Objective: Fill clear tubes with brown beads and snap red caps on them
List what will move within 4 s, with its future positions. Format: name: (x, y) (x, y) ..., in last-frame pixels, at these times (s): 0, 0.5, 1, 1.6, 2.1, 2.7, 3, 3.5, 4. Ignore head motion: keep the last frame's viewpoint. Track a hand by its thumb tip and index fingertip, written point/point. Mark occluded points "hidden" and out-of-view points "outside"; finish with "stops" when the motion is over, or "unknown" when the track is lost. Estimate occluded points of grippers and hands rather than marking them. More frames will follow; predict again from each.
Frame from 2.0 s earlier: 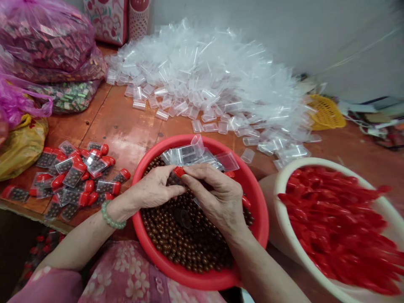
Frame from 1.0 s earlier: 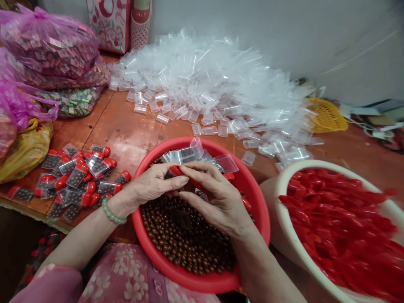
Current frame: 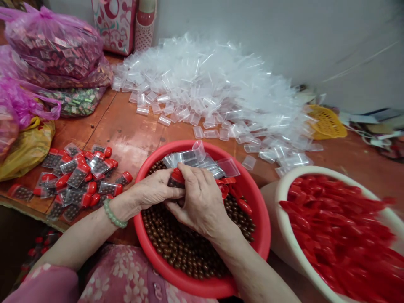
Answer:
clear plastic tube: (175, 184) (172, 183) (182, 194) (103, 171) (105, 176) stops
red cap: (178, 176) (177, 175) (185, 179) (111, 163) (115, 174) stops
clear plastic tube: hidden hidden hidden (184, 220) (186, 208) (180, 196) (184, 198) (178, 196) (180, 196)
clear plastic tube: hidden hidden hidden (202, 187) (202, 187) (211, 204) (205, 204) (198, 205) (198, 205)
left hand: (202, 198)/(196, 186) (193, 192)/(195, 187) (179, 167)/(187, 185) (112, 173)/(109, 165) (178, 217)/(184, 189) (189, 207)/(192, 196) (192, 207)/(193, 203) (187, 202)/(187, 197) (189, 205)/(191, 200)
right hand: (167, 192)/(175, 163) (167, 191)/(172, 164) (166, 196)/(176, 166) (191, 228)/(186, 207) (189, 220)/(182, 202) (221, 201)/(215, 191) (205, 207)/(204, 195) (227, 204)/(220, 193) (212, 196)/(203, 191)

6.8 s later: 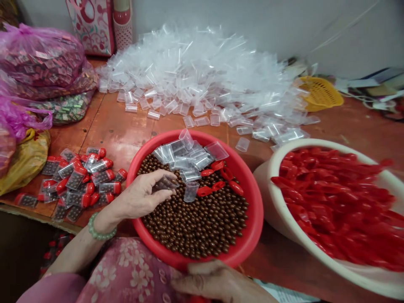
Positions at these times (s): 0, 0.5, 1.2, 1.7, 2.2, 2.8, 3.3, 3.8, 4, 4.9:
clear plastic tube: (164, 184) (167, 185) (159, 182) (174, 185) (168, 177) (167, 177) (170, 179) stops
red cap: (199, 300) (187, 299) (167, 299) (206, 188) (192, 177) (185, 192) (187, 196) (189, 170) (188, 174) (178, 169)
left hand: (174, 192)/(180, 182) (178, 194)/(183, 182) (177, 192)/(176, 180) (199, 200)/(186, 182) (193, 191)/(177, 169) (186, 196)/(180, 172) (186, 190)/(187, 180) (187, 190)/(189, 184) (186, 190)/(187, 183) (189, 187)/(185, 187)

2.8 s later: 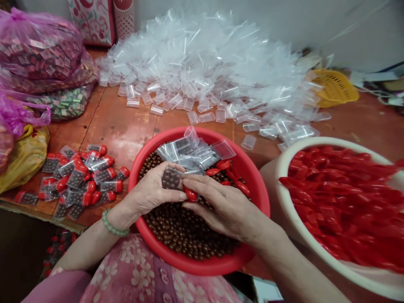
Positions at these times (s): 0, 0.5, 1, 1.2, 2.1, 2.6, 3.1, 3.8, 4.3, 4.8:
clear plastic tube: (172, 178) (175, 181) (176, 182) (175, 182) (176, 180) (172, 183) (173, 182) (171, 187) (171, 186) (170, 182)
red cap: (191, 194) (194, 199) (195, 171) (195, 175) (184, 170) (181, 175) (178, 174) (178, 174) (175, 175) (173, 169)
left hand: (193, 199)/(186, 173) (193, 193)/(194, 182) (194, 193)/(195, 186) (192, 192)/(193, 185) (195, 190)/(191, 189) (189, 188)/(187, 190) (187, 185)/(185, 191) (171, 158)/(183, 191) (174, 160)/(180, 181) (184, 175)/(183, 176)
right hand: (186, 205)/(179, 185) (187, 210)/(185, 197) (192, 178)/(189, 164) (194, 181)/(190, 173) (184, 176)/(184, 167) (179, 187)/(182, 169) (167, 192)/(175, 166) (162, 191)/(176, 163) (165, 187)/(170, 163) (163, 199)/(171, 162)

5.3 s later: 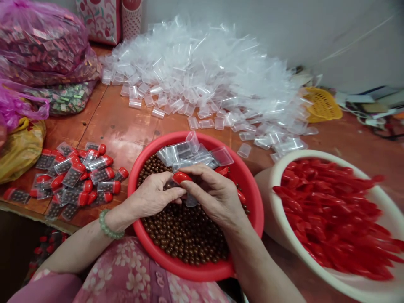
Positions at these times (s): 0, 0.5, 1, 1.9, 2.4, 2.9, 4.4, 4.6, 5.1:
clear plastic tube: (174, 184) (171, 183) (168, 182) (166, 188) (172, 203) (69, 165) (67, 171) stops
red cap: (181, 178) (179, 175) (176, 175) (169, 174) (170, 189) (77, 161) (73, 158) stops
clear plastic tube: (192, 199) (192, 199) (192, 199) (192, 199) (192, 199) (192, 199) (170, 196) (174, 194) (180, 194)
left hand: (187, 191)/(188, 190) (184, 192)/(183, 185) (183, 187)/(175, 182) (168, 160)/(179, 175) (167, 171)/(176, 177) (87, 166)/(92, 163) (155, 187)/(164, 176) (162, 186)/(170, 174) (176, 205)/(191, 180)
right hand: (181, 182)/(177, 174) (180, 179)/(177, 172) (161, 208)/(170, 167) (162, 193)/(166, 162) (159, 203)/(158, 181) (202, 182)/(198, 179) (169, 204)/(163, 192) (177, 205)/(168, 188) (184, 205)/(174, 187)

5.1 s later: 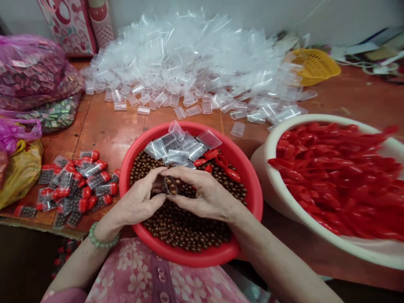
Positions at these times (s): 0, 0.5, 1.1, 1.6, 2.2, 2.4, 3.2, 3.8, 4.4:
clear plastic tube: (167, 185) (164, 188) (162, 190) (160, 183) (164, 190) (163, 196) (160, 190) (155, 189) hidden
red cap: hidden hidden hidden (206, 167) (197, 185) (194, 184) (159, 180) (157, 183) (166, 191)
left hand: (166, 197)/(176, 171) (169, 197)/(178, 185) (169, 195)/(178, 180) (168, 189)/(168, 179) (176, 199)/(174, 189) (176, 210)/(175, 190) (172, 197)/(176, 186) (165, 191)/(167, 192) (164, 180)/(166, 194)
right hand: (171, 195)/(159, 180) (170, 195)/(158, 179) (170, 194)/(176, 193) (199, 188)/(198, 189) (200, 185)/(192, 181) (197, 183)/(195, 183) (168, 181)/(161, 178) (170, 189)/(158, 189) (175, 196)/(174, 175)

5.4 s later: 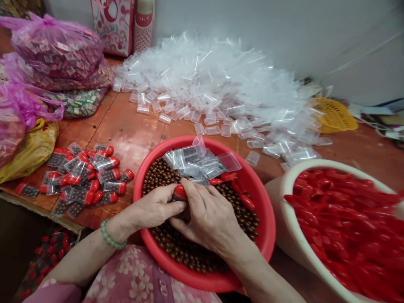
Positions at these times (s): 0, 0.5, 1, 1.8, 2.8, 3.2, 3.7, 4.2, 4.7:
clear plastic tube: (177, 202) (176, 210) (133, 188) (86, 165) (92, 174) stops
red cap: (180, 192) (180, 196) (138, 178) (92, 157) (96, 163) stops
clear plastic tube: (200, 181) hidden hidden (200, 179) (179, 175) (167, 190) (176, 211) (193, 213) (187, 201)
left hand: (195, 208)/(201, 202) (181, 177)/(201, 197) (191, 183)/(198, 188) (102, 163)/(97, 156) (157, 172)/(165, 167) (157, 172)/(165, 167) (174, 214)/(179, 206) (182, 216)/(199, 194) (177, 203)/(185, 195)
right hand: (172, 208)/(177, 179) (171, 209)/(176, 183) (181, 208)/(194, 183) (186, 184)/(189, 178) (167, 184)/(170, 170) (161, 194)/(164, 192) (170, 212)/(177, 213) (173, 201)/(180, 212) (187, 191)/(185, 202)

